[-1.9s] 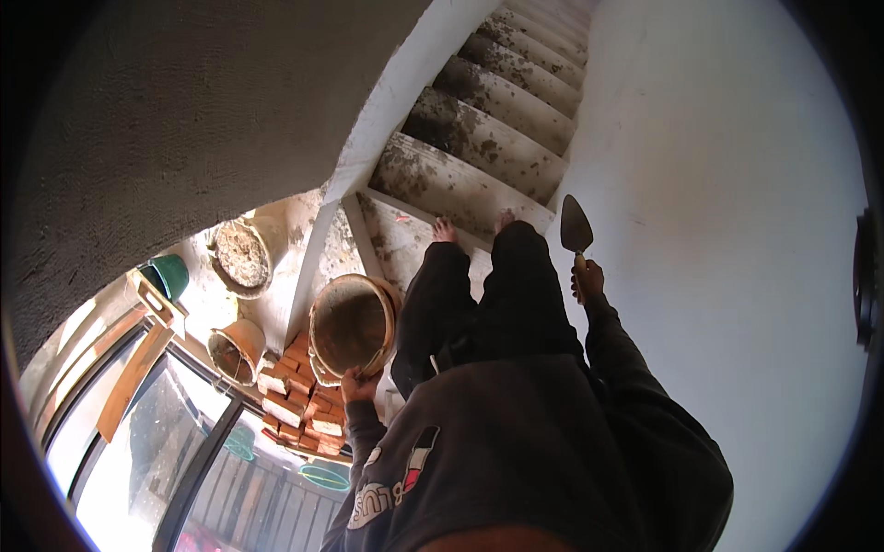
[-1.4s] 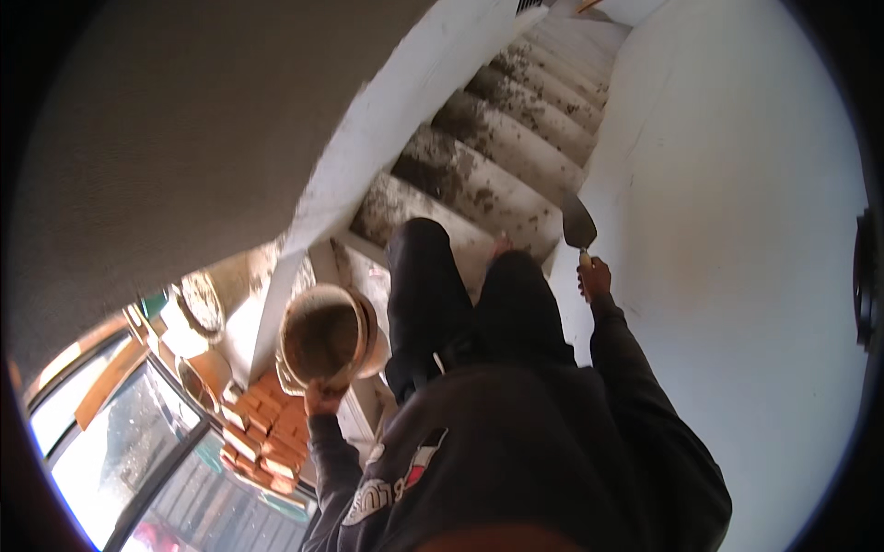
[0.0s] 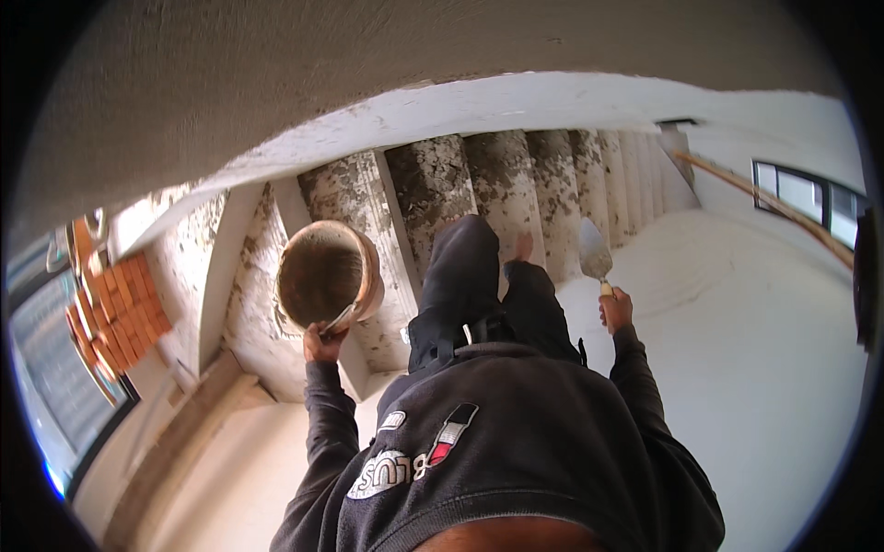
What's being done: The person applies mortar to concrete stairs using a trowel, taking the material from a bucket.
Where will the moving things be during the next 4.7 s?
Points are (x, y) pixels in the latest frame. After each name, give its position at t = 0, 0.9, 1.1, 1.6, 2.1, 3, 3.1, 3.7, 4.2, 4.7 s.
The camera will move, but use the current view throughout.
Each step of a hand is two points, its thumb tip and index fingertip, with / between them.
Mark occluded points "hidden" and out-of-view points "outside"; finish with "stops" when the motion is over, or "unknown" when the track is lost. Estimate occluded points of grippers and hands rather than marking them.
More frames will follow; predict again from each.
steel trowel with wooden handle: (597, 257) (623, 252) (619, 232) (535, 202) (469, 190) (439, 194) (434, 192) (432, 197) (460, 253) (444, 185)
orange bucket with white-wrapped handle: (325, 277) (332, 270) (343, 276) (364, 284) stops
pale orange bucket with bare wire handle: (331, 277) (339, 267) (350, 272) (362, 281) stops
left hand: (311, 323)/(320, 322) (341, 299)/(346, 294) (355, 305)/(363, 297) (391, 312)/(400, 313) (555, 267)/(518, 272) (544, 264)/(523, 276) (544, 264)/(523, 275) (542, 263)/(525, 276) stops
right hand: (602, 300)/(602, 299) (637, 283)/(638, 282) (640, 260)/(640, 260) (576, 229)/(564, 217) (510, 195)/(490, 183) (475, 191)/(454, 185) (468, 190)/(447, 183) (466, 193)/(445, 189) (487, 249)/(482, 242) (464, 196)/(466, 191)

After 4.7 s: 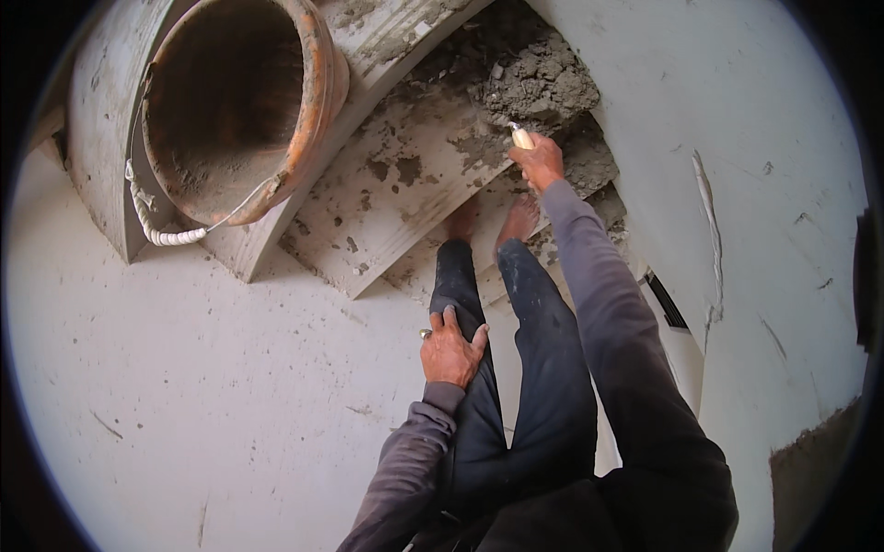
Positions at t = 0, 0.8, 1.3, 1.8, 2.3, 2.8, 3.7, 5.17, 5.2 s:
steel trowel with wooden handle: (508, 110) (514, 96) (492, 69) (231, 67) (433, 174) (514, 106) (504, 257) (518, 146) (520, 141)
orange bucket with white-wrapped handle: (235, 110) (235, 110) (235, 110) (235, 110) (235, 110) (235, 110) (178, 124) (406, 233) (411, 228)
right hand: (510, 150)/(517, 148) (525, 154)/(539, 148) (581, 201)/(584, 163) (376, 108)/(352, 71) (470, 200)/(480, 194) (543, 132)/(528, 147) (527, 293)/(500, 299) (546, 191)/(554, 188) (554, 184)/(562, 181)

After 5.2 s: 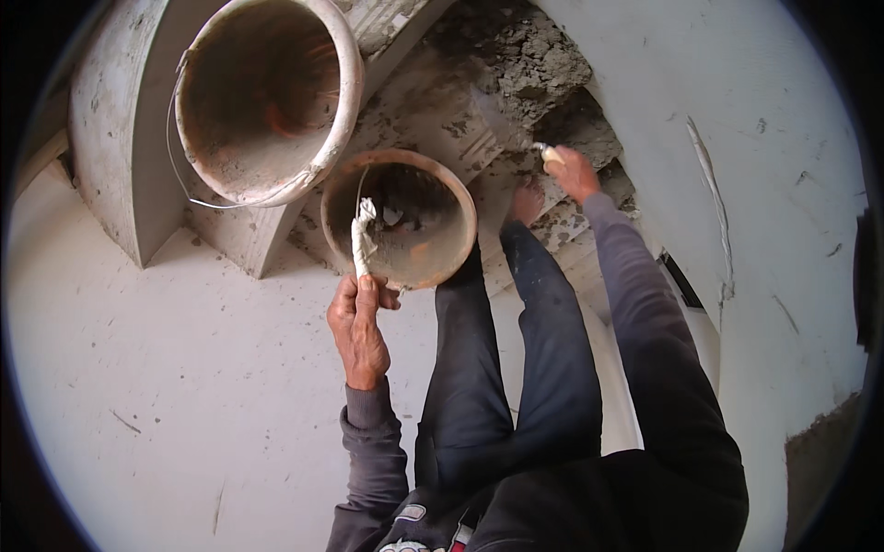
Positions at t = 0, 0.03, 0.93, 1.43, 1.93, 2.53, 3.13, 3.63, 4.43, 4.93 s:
steel trowel with wooden handle: (511, 127) (513, 122) (531, 81) (515, 89) (527, 147) (579, 124) (594, 148) (579, 136) (537, 68) (547, 68)
orange bucket with white-wrapped handle: (399, 219) (404, 214) (439, 176) stops
left hand: (369, 276)/(386, 288) (372, 269)/(389, 282) (413, 230)/(426, 223) (396, 237)/(407, 233) (398, 242)/(406, 235) (481, 309)/(455, 284) (480, 301)/(456, 283) stops
right hand: (543, 170)/(551, 166) (550, 161)/(559, 158) (558, 113)/(574, 110) (568, 146)/(585, 135) (552, 228)/(562, 206) (547, 169)/(562, 165) (573, 203)/(583, 195) (573, 197)/(582, 188) (545, 108)/(547, 102) (562, 126)/(559, 115)

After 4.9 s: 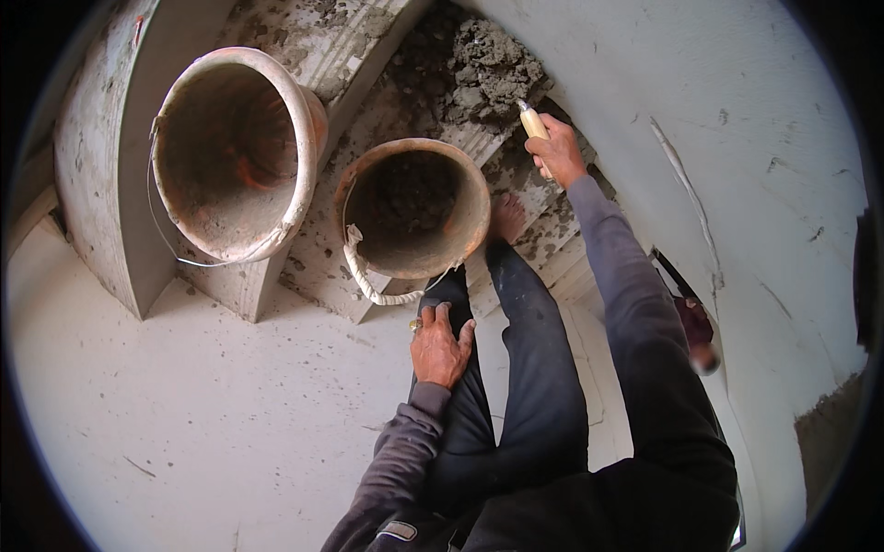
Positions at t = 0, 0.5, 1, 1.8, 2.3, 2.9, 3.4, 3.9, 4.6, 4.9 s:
steel trowel with wooden handle: (508, 86) (504, 117) (455, 183) (560, 124) (527, 139) (464, 86) (481, 90) (442, 202) (495, 169) (453, 152)
orange bucket with white-wrapped handle: (413, 208) (413, 208) (413, 208) (413, 208) (413, 208) (413, 208) (413, 208) (413, 208) (411, 212) (389, 255)
left hand: (471, 323)/(448, 307) (476, 321)/(452, 306) (472, 316)/(449, 302) (465, 316)/(443, 301) (465, 324)/(443, 310) (465, 325)/(445, 309) (468, 322)/(447, 308) (467, 319)/(447, 306) (397, 269)/(392, 265) (395, 301)/(393, 294)
right hand: (530, 143)/(526, 132) (555, 196)/(548, 163) (523, 246)/(509, 208) (564, 173)/(573, 138) (516, 204)/(519, 186) (475, 130)/(473, 122) (509, 154)/(501, 134) (526, 245)/(506, 212) (551, 208)/(544, 194) (503, 171)/(494, 160)

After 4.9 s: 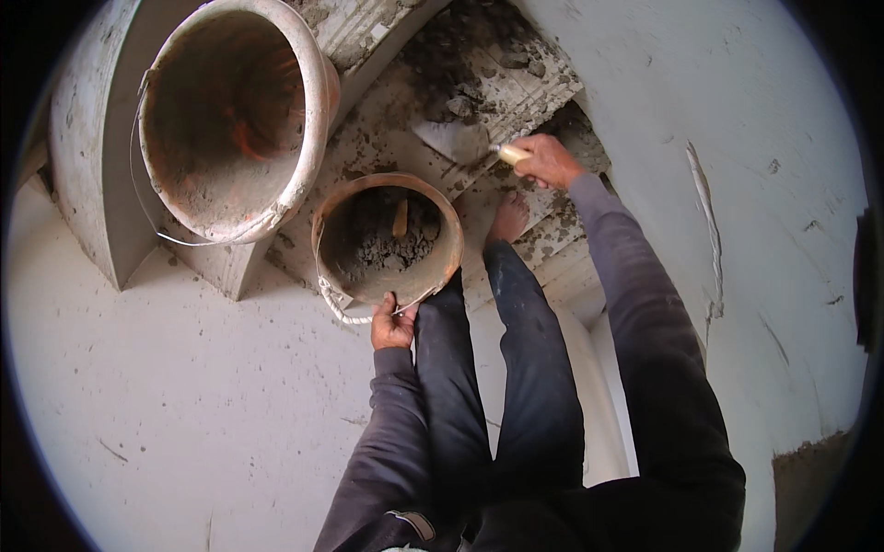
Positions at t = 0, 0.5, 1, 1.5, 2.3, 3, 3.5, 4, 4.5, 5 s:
steel trowel with wooden handle: (467, 142) (487, 78) (508, 75) (495, 97) (496, 104) (525, 113) (558, 105) (505, 53) (519, 48) (453, 166)
orange bucket with white-wrapped handle: (387, 243) (401, 221) (418, 191) stops
left hand: (387, 290)/(384, 283) (418, 279)/(409, 270) (416, 249)/(406, 243) (394, 248)/(406, 239) (388, 256)/(403, 243) stops
right hand: (517, 169)/(509, 156) (522, 113)/(516, 104) (534, 116)/(531, 101) (569, 169)/(561, 134) (548, 162)/(542, 150) (567, 183)/(562, 170) (560, 169)/(566, 151) (511, 99)/(512, 92) (545, 123)/(544, 99) (555, 234)/(530, 195)

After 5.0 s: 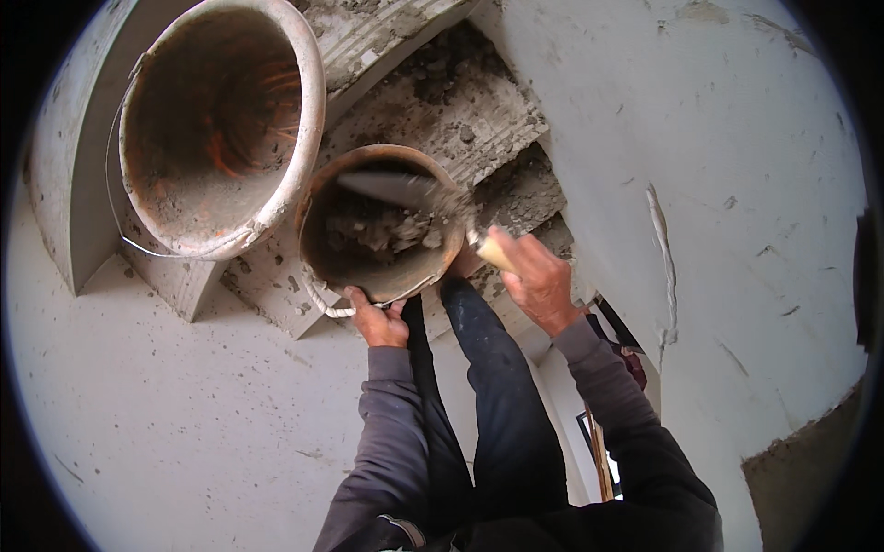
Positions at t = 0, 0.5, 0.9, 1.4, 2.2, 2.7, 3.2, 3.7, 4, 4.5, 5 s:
steel trowel with wooden handle: (421, 200) (437, 125) (489, 89) (498, 91) (492, 153) (458, 129) (467, 119) (467, 115) (471, 91) (472, 106) (484, 102)
right hand: (517, 270)/(496, 231) (480, 170)/(473, 159) (514, 133)/(512, 121) (522, 143)/(523, 125) (531, 231)/(535, 197) (504, 181)/(497, 164) (503, 174)/(495, 163) (487, 158)/(477, 152) (485, 135)/(478, 133) (475, 155)/(468, 151) (495, 149)/(491, 144)

